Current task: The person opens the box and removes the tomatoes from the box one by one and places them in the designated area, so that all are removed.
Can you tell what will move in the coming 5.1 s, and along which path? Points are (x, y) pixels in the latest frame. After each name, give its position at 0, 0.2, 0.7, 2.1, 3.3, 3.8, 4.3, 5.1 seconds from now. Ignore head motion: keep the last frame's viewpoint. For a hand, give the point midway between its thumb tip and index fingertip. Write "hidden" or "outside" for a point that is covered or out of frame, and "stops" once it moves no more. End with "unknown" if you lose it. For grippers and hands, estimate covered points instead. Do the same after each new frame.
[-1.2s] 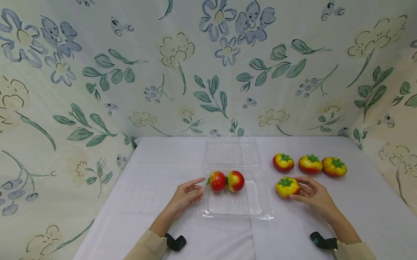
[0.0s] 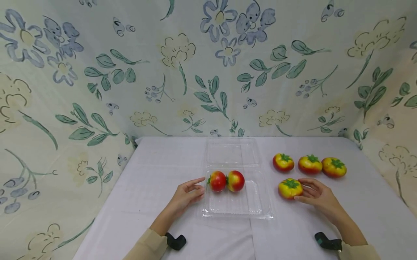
right hand: (301, 188) (302, 187) (305, 182) (276, 180) (250, 179) (244, 178) (240, 179) (238, 180)

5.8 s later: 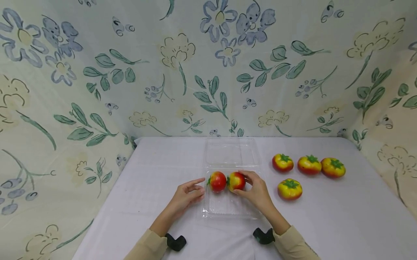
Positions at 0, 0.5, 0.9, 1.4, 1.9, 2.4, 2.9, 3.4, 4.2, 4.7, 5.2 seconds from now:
yellow and red tomato: (237, 182) (237, 181) (238, 181) (240, 182) (246, 181) (255, 180) (262, 179) (273, 177) (292, 175) (300, 176) (308, 177)
right hand: (240, 181) (241, 180) (243, 179) (245, 181) (254, 180) (262, 180) (271, 179) (283, 177) (303, 175) (310, 175) (319, 177)

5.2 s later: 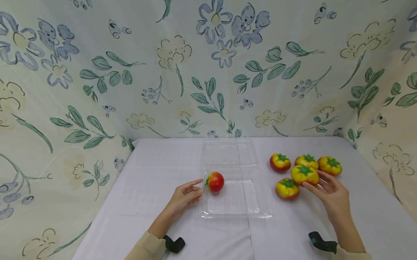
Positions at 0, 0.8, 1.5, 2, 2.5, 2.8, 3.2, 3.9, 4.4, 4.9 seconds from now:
yellow and red tomato: (305, 176) (311, 182) (312, 186) (312, 187) stops
right hand: (315, 175) (321, 181) (321, 184) (321, 185) (321, 187) (321, 187) (322, 188) (325, 187) (334, 185) (324, 178)

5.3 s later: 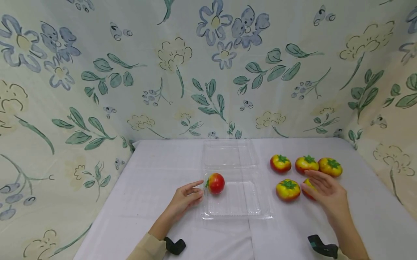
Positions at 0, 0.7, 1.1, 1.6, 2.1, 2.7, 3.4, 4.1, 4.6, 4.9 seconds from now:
right hand: (310, 177) (283, 176) (272, 176) (262, 177) (251, 178) (241, 180) (227, 182) (219, 181) stops

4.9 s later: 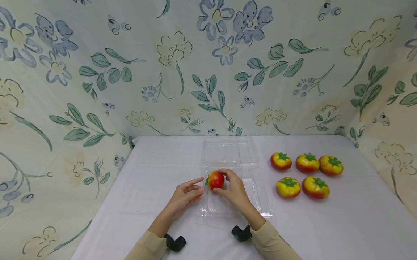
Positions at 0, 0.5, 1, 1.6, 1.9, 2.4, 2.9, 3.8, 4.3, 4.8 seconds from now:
mostly red tomato with yellow top: (216, 180) (217, 180) (218, 180) (220, 179) (222, 179) (226, 179) (232, 178) (244, 178) (252, 176) (261, 175)
right hand: (219, 181) (220, 181) (222, 181) (224, 179) (227, 178) (232, 179) (239, 180) (252, 179) (261, 178) (270, 176)

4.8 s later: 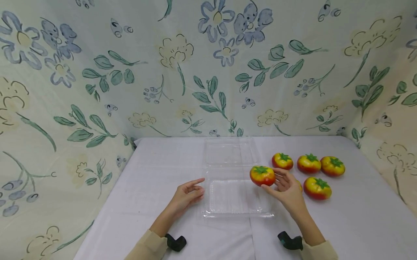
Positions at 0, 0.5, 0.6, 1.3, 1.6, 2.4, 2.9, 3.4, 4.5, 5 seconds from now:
mostly red tomato with yellow top: (262, 176) (274, 174) (277, 174) (294, 173) (303, 173) (322, 176) (334, 178) (343, 181) (346, 188) (345, 189)
right hand: (272, 177) (285, 175) (287, 175) (304, 173) (314, 174) (334, 178) (344, 180) (354, 183) (357, 187) (357, 189)

